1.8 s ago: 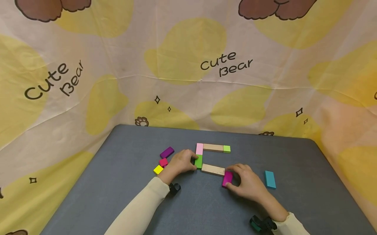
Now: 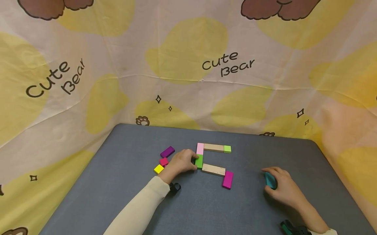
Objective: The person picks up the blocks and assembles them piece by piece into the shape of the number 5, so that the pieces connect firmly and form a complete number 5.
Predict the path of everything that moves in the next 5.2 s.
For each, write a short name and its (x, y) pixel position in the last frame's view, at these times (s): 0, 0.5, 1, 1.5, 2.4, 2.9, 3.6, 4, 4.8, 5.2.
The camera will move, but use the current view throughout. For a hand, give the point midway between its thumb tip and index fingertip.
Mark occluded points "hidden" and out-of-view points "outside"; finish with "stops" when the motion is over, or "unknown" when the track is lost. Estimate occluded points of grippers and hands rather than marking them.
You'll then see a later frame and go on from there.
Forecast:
light blue rectangular block: (270, 180) (270, 180) (270, 180) (270, 180) (253, 181) (242, 184) (232, 190) (226, 193) (221, 195) (220, 197)
right hand: (262, 178) (265, 180) (267, 180) (267, 180) (251, 180) (241, 183) (230, 189) (223, 193) (218, 196) (218, 198)

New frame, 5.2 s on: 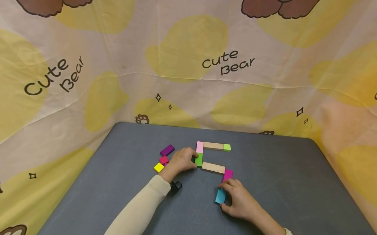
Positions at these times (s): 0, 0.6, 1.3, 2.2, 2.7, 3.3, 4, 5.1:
purple rectangular block: (167, 150) (167, 150) (167, 150) (168, 150) (168, 150) (179, 154) (193, 176) (206, 196)
left hand: (196, 161) (194, 159) (170, 150) (166, 152) (166, 150) (177, 155) (193, 178) (205, 198)

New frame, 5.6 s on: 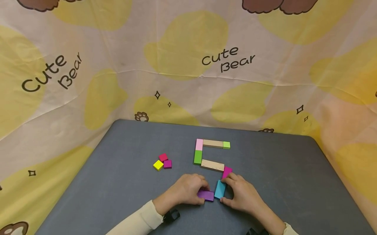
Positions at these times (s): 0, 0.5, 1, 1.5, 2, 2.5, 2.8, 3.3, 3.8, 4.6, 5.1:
yellow square block: (158, 165) (158, 165) (158, 165) (158, 165) (158, 165) (158, 165) (158, 164) (158, 165) (158, 167) (176, 177) (187, 185)
left hand: (204, 198) (204, 198) (203, 193) (188, 182) (167, 171) (158, 169) (156, 166) (157, 166) (156, 170) (173, 180) (185, 187)

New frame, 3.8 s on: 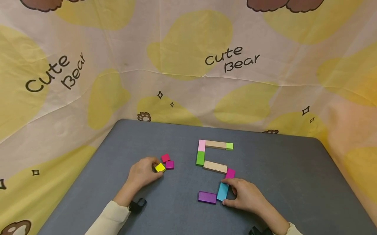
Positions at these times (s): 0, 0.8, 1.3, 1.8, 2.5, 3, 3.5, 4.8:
yellow square block: (160, 168) (178, 179) (189, 187) (193, 190) stops
left hand: (158, 170) (175, 181) (187, 188) (192, 192) (194, 192) (192, 188) (177, 175) (169, 166)

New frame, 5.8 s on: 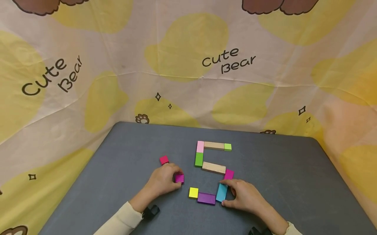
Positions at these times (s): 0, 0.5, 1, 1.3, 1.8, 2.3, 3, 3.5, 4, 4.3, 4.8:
magenta square block: (179, 178) (184, 184) stops
red square block: (164, 160) (164, 160) (164, 160) (164, 160) (164, 160) (164, 160) (164, 160) (164, 160) (164, 160) (170, 163) (179, 171)
left hand: (179, 179) (183, 185) (186, 186) (186, 186) (185, 180) (174, 168) (165, 162) (163, 161) (163, 162) (168, 165) (177, 173)

